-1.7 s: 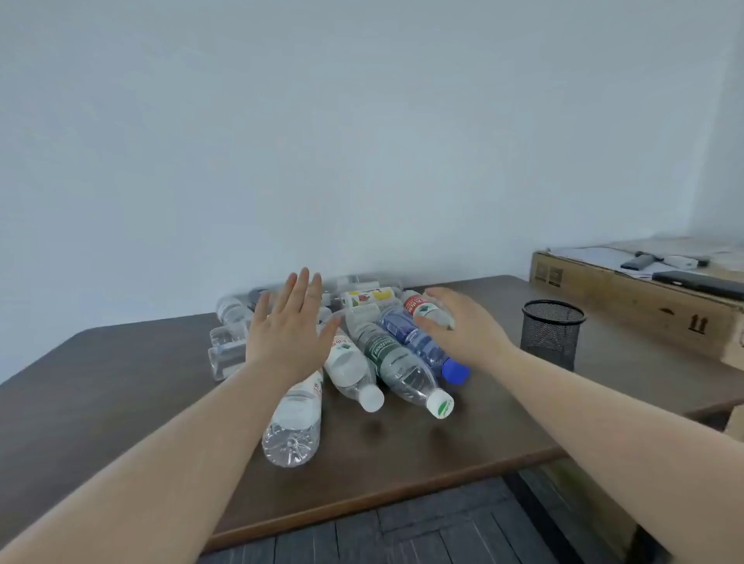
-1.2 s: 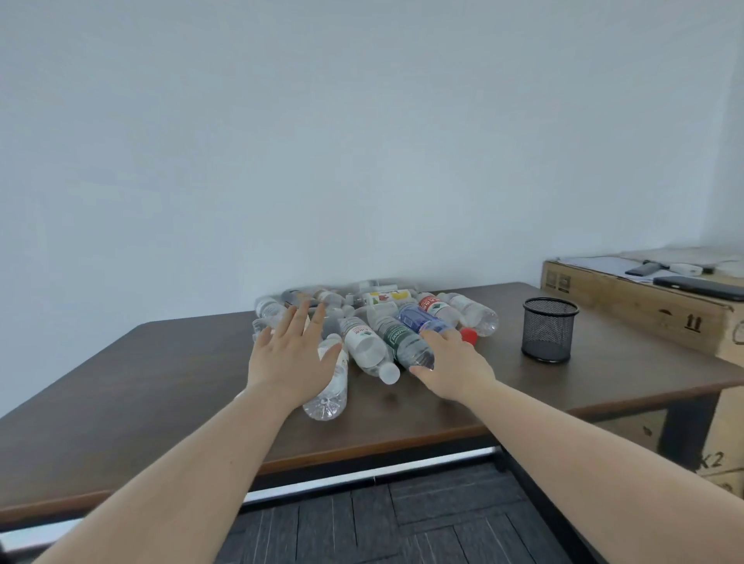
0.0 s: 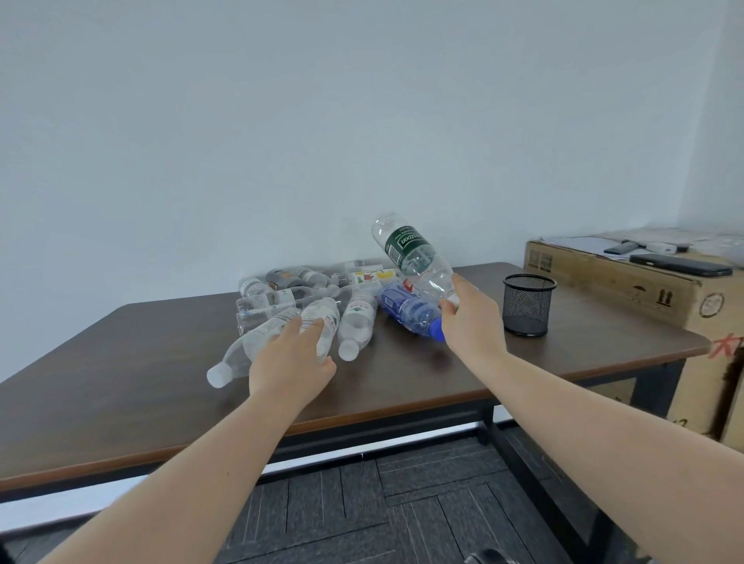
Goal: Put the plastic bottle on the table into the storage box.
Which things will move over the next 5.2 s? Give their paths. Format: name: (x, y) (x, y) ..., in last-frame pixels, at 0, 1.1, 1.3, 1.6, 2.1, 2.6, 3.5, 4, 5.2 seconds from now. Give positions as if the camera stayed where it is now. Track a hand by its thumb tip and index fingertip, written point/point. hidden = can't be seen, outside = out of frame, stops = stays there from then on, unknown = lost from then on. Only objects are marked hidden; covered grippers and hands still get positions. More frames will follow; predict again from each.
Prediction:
green-label clear bottle: (413, 256) outside outside outside outside outside stops
small white-label bottle with red and green logo: (320, 322) (723, 336) outside outside outside outside outside stops
blue bottle with blue cap: (412, 310) (412, 310) (412, 310) (412, 310) (412, 310) (412, 310) (412, 310) (412, 310) (432, 277)
left hand: (327, 351)/(320, 312) outside outside outside outside outside outside (504, 328)/(492, 285) (368, 352)/(362, 310)
right hand: (451, 297)/(451, 275) outside outside outside outside outside outside (537, 335)/(554, 309) (455, 305)/(462, 288)

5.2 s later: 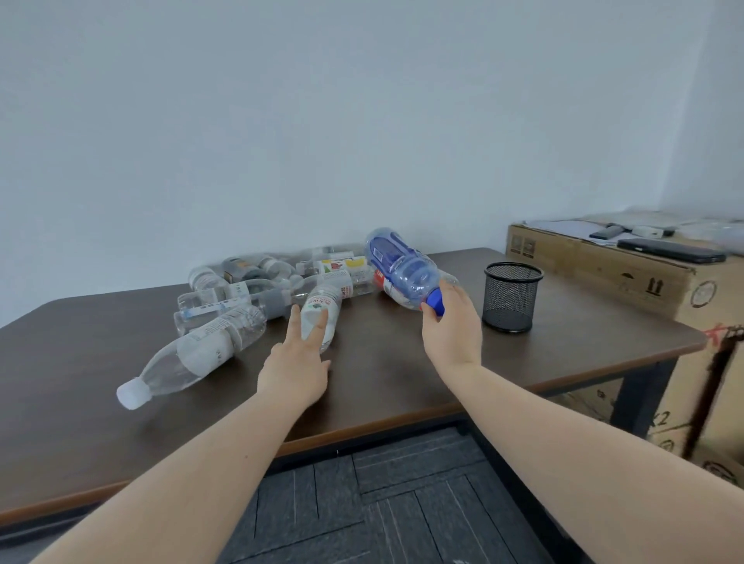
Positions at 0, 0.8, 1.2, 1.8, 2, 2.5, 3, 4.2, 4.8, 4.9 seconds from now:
blue bottle with blue cap: (403, 269) (510, 224) outside outside outside outside stops
white-label bottle with white cap: (320, 314) (399, 243) (615, 216) outside outside outside outside hidden hidden hidden
left hand: (328, 357)/(321, 308) (377, 296)/(383, 241) (567, 277)/(581, 217) outside outside outside outside (598, 383)/(571, 327) (326, 328)/(310, 284) (313, 319)/(297, 276)
right hand: (428, 301)/(437, 281) (553, 271)/(557, 249) outside outside outside outside outside (697, 388)/(721, 355) (397, 311)/(413, 281) (401, 311)/(412, 282)

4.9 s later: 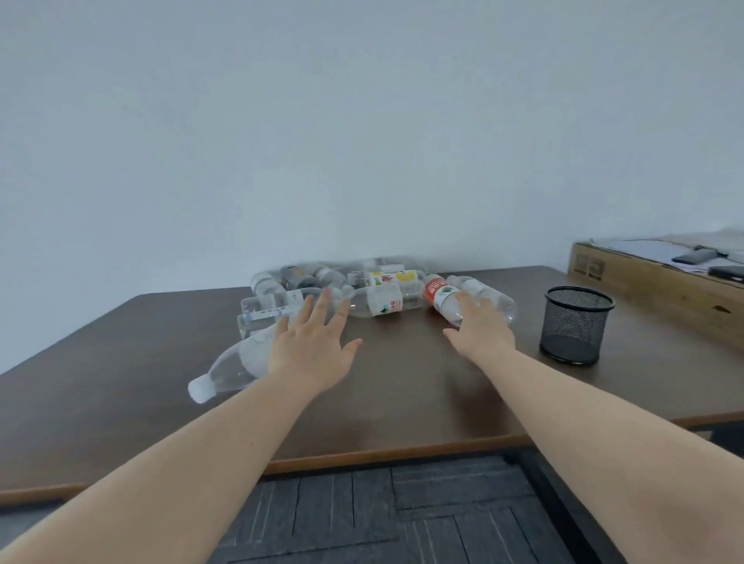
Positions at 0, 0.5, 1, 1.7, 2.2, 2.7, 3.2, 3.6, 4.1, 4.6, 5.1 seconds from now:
red-label bottle with red cap: (444, 299) (447, 286) (419, 260) (472, 229) outside outside outside outside outside stops
clear bottle with pale label and white cap: (241, 362) (241, 362) (267, 347) (357, 301) (638, 304) outside outside outside outside stops
left hand: (359, 333)/(346, 289) (350, 329)/(336, 292) (272, 368)/(260, 316) (362, 332)/(345, 284) (621, 343)/(600, 278) outside outside outside outside outside (688, 377)/(655, 317)
right hand: (446, 329)/(458, 300) (466, 320)/(467, 292) (446, 297)/(445, 267) (508, 276)/(516, 242) outside outside outside outside outside outside (724, 386)/(738, 336)

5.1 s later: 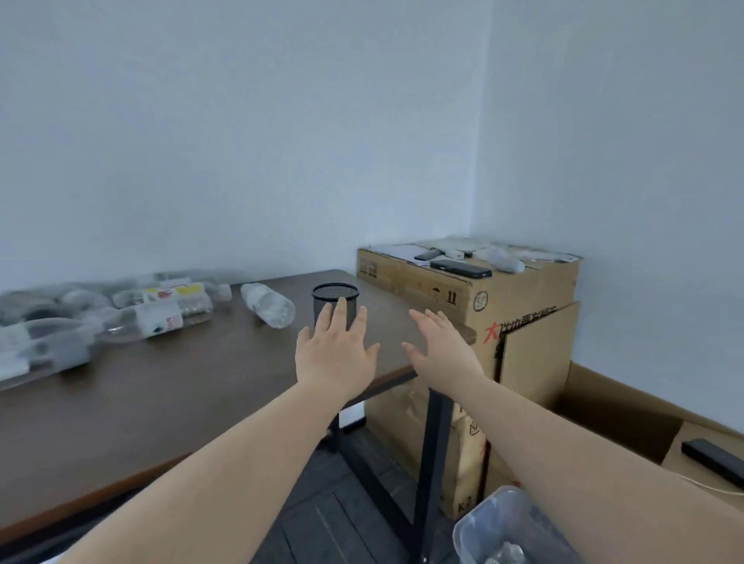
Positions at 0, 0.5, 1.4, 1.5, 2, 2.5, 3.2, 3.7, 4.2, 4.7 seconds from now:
small ribbed clear bottle: (269, 305) (269, 305) (208, 273) (192, 270) (144, 259) (199, 229) (511, 311) (603, 458) (585, 544) outside
cylindrical bottle with wide grey cap: (29, 361) (29, 361) (29, 361) (29, 361) outside outside (388, 311) (522, 400) (522, 455) (539, 502)
left hand: (378, 337)/(362, 297) (205, 320)/(185, 283) (82, 350)/(49, 302) (56, 358)/(21, 307) (16, 374)/(0, 348) (71, 330)/(48, 294) (375, 326)/(363, 294) (514, 416)/(503, 381) (522, 469)/(514, 439) (541, 500)/(536, 452)
right hand: (403, 339)/(411, 303) (252, 310)/(261, 277) (212, 299)/(222, 263) (198, 298)/(207, 259) (151, 290)/(165, 247) (211, 267)/(226, 222) (511, 351)/(541, 319) (610, 492)/(634, 465) (587, 555)/(618, 532) (586, 543)/(605, 518)

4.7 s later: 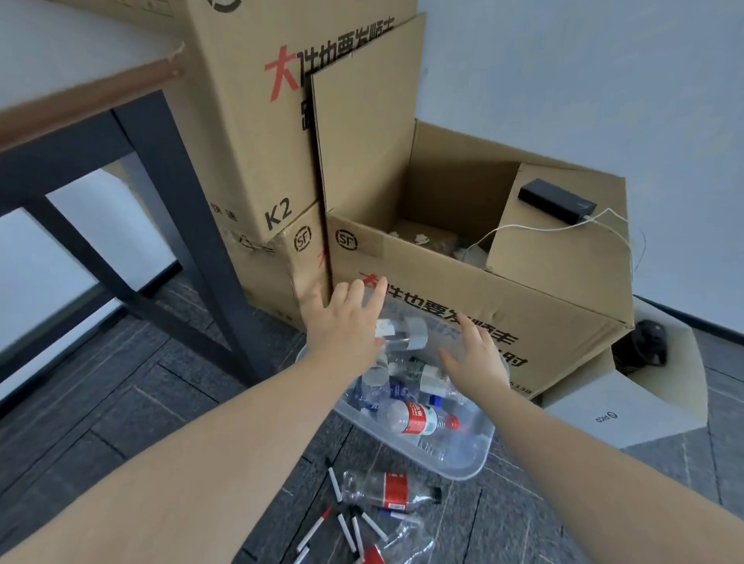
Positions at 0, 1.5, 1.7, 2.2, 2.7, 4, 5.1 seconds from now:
cylindrical bottle with wide grey cap: (389, 333) hidden hidden hidden hidden hidden (379, 345)

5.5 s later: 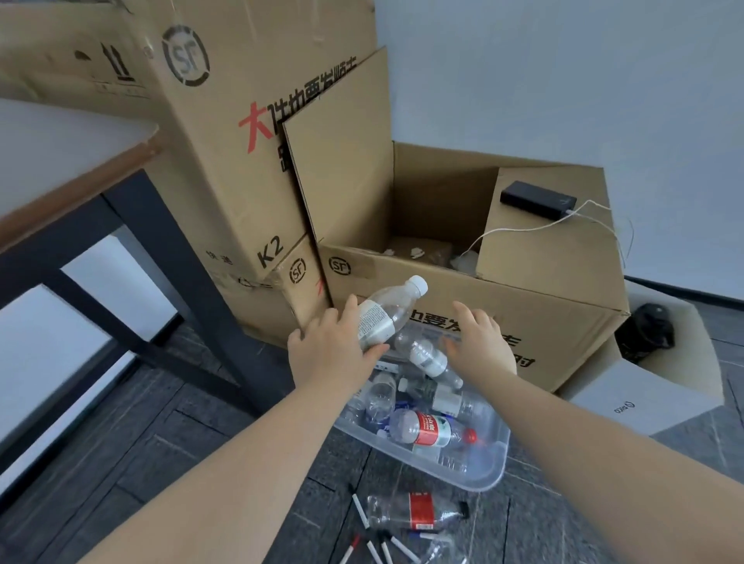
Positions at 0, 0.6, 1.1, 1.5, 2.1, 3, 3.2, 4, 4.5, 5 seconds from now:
clear bottle with white printed label: (381, 316) (425, 408) stops
bottle with yellow fruit label: outside outside outside outside outside outside hidden hidden hidden (414, 183)
left hand: (387, 335)/(349, 285) (349, 333)/(312, 275) (71, 318)/outside unknown
right hand: (450, 335)/(458, 298) (425, 316)/(424, 274) (233, 265)/(212, 164) unknown

